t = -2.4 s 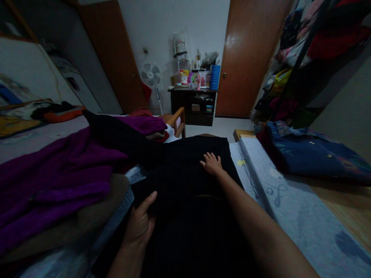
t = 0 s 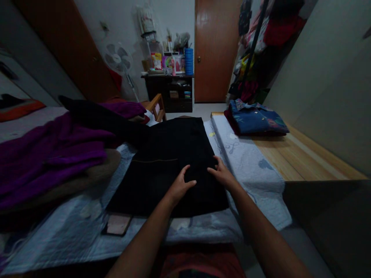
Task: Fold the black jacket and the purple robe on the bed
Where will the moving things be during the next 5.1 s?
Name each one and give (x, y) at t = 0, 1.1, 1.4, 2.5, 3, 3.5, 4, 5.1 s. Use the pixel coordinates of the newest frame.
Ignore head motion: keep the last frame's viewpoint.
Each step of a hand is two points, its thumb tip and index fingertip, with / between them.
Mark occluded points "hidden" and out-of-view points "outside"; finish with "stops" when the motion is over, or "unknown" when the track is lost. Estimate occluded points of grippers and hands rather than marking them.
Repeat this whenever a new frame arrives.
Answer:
left hand: (197, 181)/(192, 165) (198, 168)/(200, 159) (199, 173)/(200, 161) (201, 143)/(201, 137) (203, 136)/(202, 131) (200, 139)/(199, 134) (200, 135)/(202, 130) (200, 124)/(202, 122)

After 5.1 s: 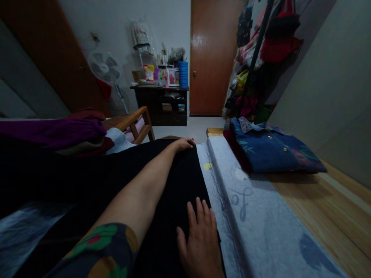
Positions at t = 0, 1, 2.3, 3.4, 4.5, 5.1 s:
left hand: (192, 149)/(194, 146) (192, 154)/(192, 146) (193, 189)/(194, 176) (193, 195)/(194, 182) outside/(180, 264) outside/(177, 262)
right hand: (180, 227)/(188, 204) (180, 227)/(188, 203) (179, 228)/(189, 204) outside/(187, 267) outside outside/(186, 260)

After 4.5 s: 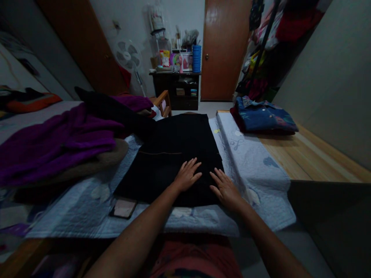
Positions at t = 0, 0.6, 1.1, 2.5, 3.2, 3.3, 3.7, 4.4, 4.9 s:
right hand: (211, 186)/(210, 173) (203, 173)/(203, 163) (203, 172)/(205, 163) (211, 147)/(211, 150) (196, 152)/(196, 147) stops

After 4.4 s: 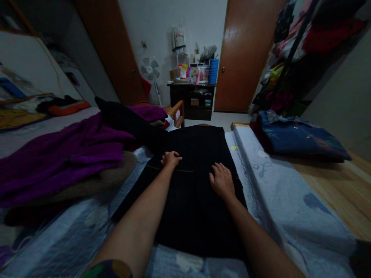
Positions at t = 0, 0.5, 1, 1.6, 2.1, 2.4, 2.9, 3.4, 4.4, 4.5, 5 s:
left hand: (180, 158)/(178, 157) (175, 153)/(176, 154) (164, 164)/(165, 166) (188, 188)/(185, 173) (166, 182)/(162, 171) (175, 166)/(176, 160) (180, 157)/(180, 156) (174, 153)/(175, 154) (176, 160)/(180, 158) stops

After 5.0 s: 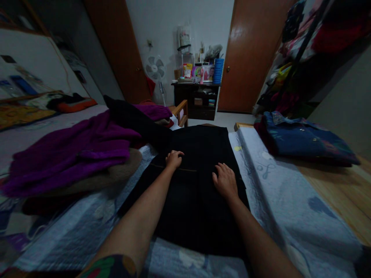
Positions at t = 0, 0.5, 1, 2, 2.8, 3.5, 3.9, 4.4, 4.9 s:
left hand: (179, 158)/(183, 156) (181, 158)/(182, 157) (183, 158)/(183, 159) (187, 175)/(189, 173) (167, 169)/(168, 171) (167, 183)/(166, 173) (172, 171)/(167, 161) (159, 128)/(144, 119) (155, 124)/(146, 119)

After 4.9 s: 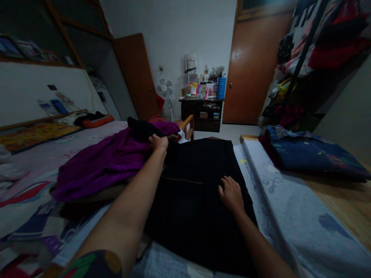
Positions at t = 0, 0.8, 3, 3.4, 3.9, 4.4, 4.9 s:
black jacket: (198, 185) (198, 187) (211, 190) (212, 189) (214, 192) stops
left hand: (166, 140)/(158, 135) (194, 196)/(195, 185) (181, 187)/(181, 182) (185, 184)/(183, 185) (193, 196)/(194, 185) (226, 251)/(226, 210) (206, 200)/(207, 195)

